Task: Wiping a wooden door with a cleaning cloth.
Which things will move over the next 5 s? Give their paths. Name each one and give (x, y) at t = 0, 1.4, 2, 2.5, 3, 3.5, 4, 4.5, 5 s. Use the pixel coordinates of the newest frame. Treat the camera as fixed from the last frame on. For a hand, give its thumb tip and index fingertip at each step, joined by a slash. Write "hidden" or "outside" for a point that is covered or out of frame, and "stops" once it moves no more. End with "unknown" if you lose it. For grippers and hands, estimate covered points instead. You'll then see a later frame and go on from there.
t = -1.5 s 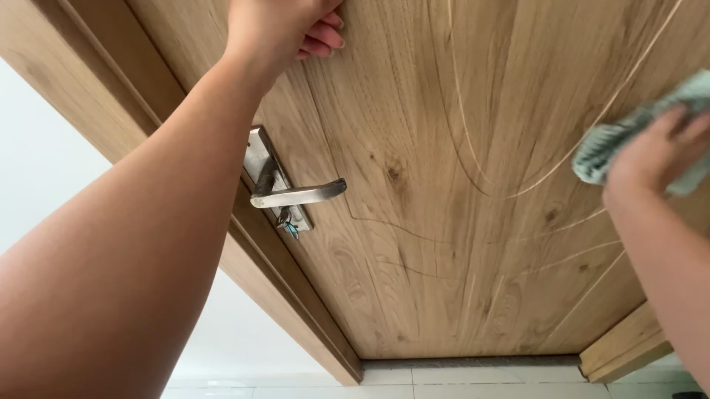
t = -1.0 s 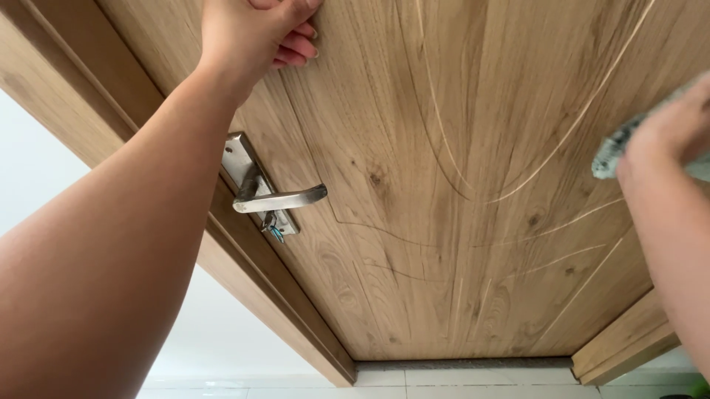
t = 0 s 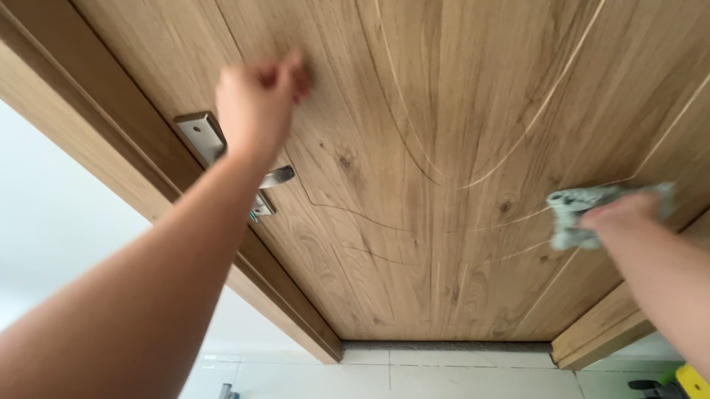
green cleaning cloth: (599, 211) (590, 230) (529, 226) (486, 211) (423, 225) (419, 269) (456, 301) (475, 322) (421, 307)
left hand: (299, 55)/(303, 87) (331, 185)/(320, 179) (329, 187)/(318, 180) (323, 188)/(320, 180) (360, 227)/(364, 220) (382, 259)/(375, 242) (407, 263)/(399, 211) (439, 274)/(441, 283) (381, 246)/(389, 250)
right hand: (632, 194)/(603, 194) (596, 220)/(558, 224) (572, 219)/(535, 214) (522, 208)/(494, 206) (436, 209)/(414, 206) (441, 231)/(419, 241) (504, 294)/(486, 283) (507, 291)/(506, 265) (465, 284)/(453, 283)

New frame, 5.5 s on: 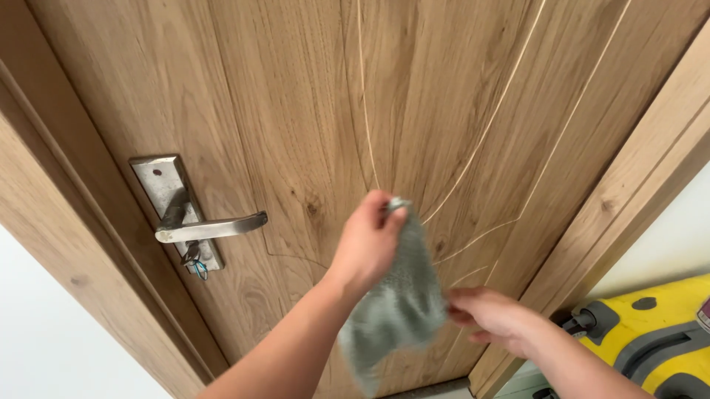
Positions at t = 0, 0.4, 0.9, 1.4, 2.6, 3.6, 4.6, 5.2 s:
green cleaning cloth: (396, 297) (415, 250) (432, 314) (447, 333) (461, 269) (432, 133) (390, 101) (364, 112)
left hand: (398, 208)/(396, 210) (371, 172)/(397, 168) (352, 273)/(349, 268) (371, 285)/(365, 282) (411, 228)/(408, 246) (474, 158)/(453, 113) (414, 101)/(388, 58) (385, 104)/(340, 81)
right hand: (449, 292)/(442, 296) (455, 271)/(417, 302) (504, 276)/(489, 289) (492, 311)/(489, 297) (477, 237)/(457, 223) (477, 139)/(475, 138) (523, 121)/(525, 140) (512, 126)/(512, 148)

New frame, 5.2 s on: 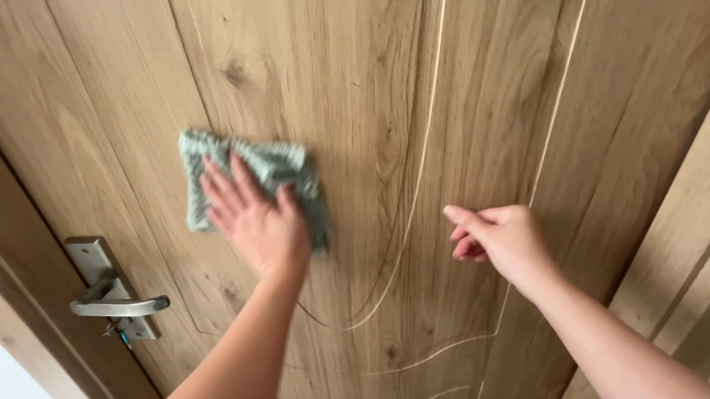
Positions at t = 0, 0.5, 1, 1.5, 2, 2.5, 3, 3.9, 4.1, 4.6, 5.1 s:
green cleaning cloth: (253, 186) (219, 173) (126, 165) (103, 133) (98, 137) (113, 159) (96, 177) (180, 177) (144, 138) (191, 176) (273, 216)
left hand: (283, 178)/(221, 154) (234, 164)/(166, 139) (134, 160)/(74, 134) (121, 129)/(66, 90) (109, 127)/(55, 97) (123, 138)/(65, 134) (111, 144)/(50, 137) (198, 219)/(213, 169) (174, 180)/(163, 114) (215, 229)/(229, 175) (275, 258)/(306, 216)
right hand: (450, 212)/(456, 238) (423, 217)/(430, 243) (420, 217)/(427, 243) (424, 217)/(433, 243) (425, 215)/(431, 241) (423, 213)/(431, 238) (423, 213)/(430, 238) (421, 217)/(430, 242) stops

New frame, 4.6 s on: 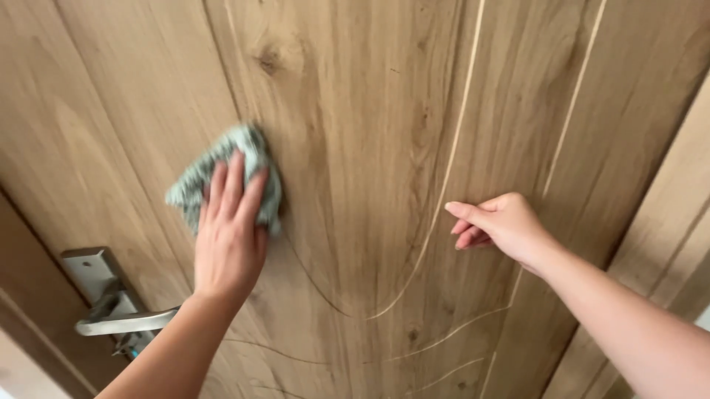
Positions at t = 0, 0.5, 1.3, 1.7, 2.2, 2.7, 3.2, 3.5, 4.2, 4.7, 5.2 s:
green cleaning cloth: (227, 181) (312, 216) (299, 114) (287, 198) (344, 218) (392, 186) (387, 159) (361, 101) (419, 158) (400, 112) (427, 153)
left hand: (252, 233)/(267, 178) (316, 258)/(347, 213) (323, 151)/(341, 98) (304, 241)/(322, 191) (354, 256)/(383, 212) (384, 216)/(428, 176) (378, 193)/(428, 143) (383, 142)/(405, 82) (424, 202)/(466, 161) (426, 158)/(449, 107) (450, 195)/(473, 144)
right hand: (453, 207)/(461, 232) (456, 209)/(462, 234) (460, 210)/(467, 234) (461, 212)/(467, 236) (462, 214)/(468, 238) (462, 215)/(469, 240) (462, 215)/(470, 239) (464, 215)/(470, 238) (460, 239)/(454, 253) (503, 257)/(493, 268) (572, 238)/(559, 249)

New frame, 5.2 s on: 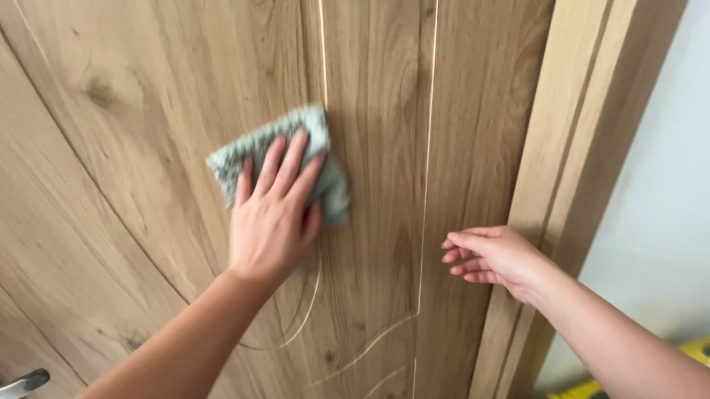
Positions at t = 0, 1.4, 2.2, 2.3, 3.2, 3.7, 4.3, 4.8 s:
green cleaning cloth: (280, 172) (362, 149) (432, 158) (430, 203) (385, 177) (399, 225) (411, 215) (423, 174)
left hand: (314, 212)/(324, 159) (379, 172)/(388, 130) (430, 190)/(465, 144) (436, 241)/(466, 200) (409, 209)/(423, 161) (412, 257)/(433, 211) (420, 248)/(445, 201) (425, 209)/(457, 164)
right hand: (451, 238)/(445, 249) (458, 234)/(453, 248) (458, 245)/(452, 255) (458, 249)/(452, 257) (465, 247)/(459, 254) (461, 250)/(455, 256) (464, 250)/(458, 254) (467, 248)/(461, 254)

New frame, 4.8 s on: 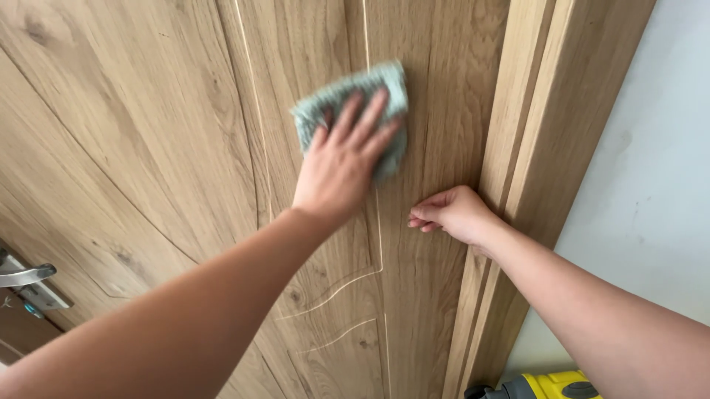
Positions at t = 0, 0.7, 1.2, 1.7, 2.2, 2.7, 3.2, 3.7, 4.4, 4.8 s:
green cleaning cloth: (352, 120) (351, 130) (337, 93) (370, 85) (376, 109) (324, 172) (287, 136) (149, 66) (18, 92) outside
left hand: (353, 158)/(391, 111) (354, 168)/(392, 123) (351, 132)/(379, 76) (383, 128)/(416, 71) (396, 149)/(422, 100) (334, 226)/(368, 165) (328, 170)/(330, 118) (202, 81)/(134, 17) (61, 124)/(31, 58) outside
right hand: (416, 209)/(412, 215) (415, 210)/(412, 215) (416, 208)/(413, 215) (418, 208)/(415, 215) (416, 209)/(412, 214) (415, 212)/(411, 217) (411, 212)/(408, 217) (356, 213)/(353, 221) (199, 189)/(201, 197) (157, 191)/(160, 199)

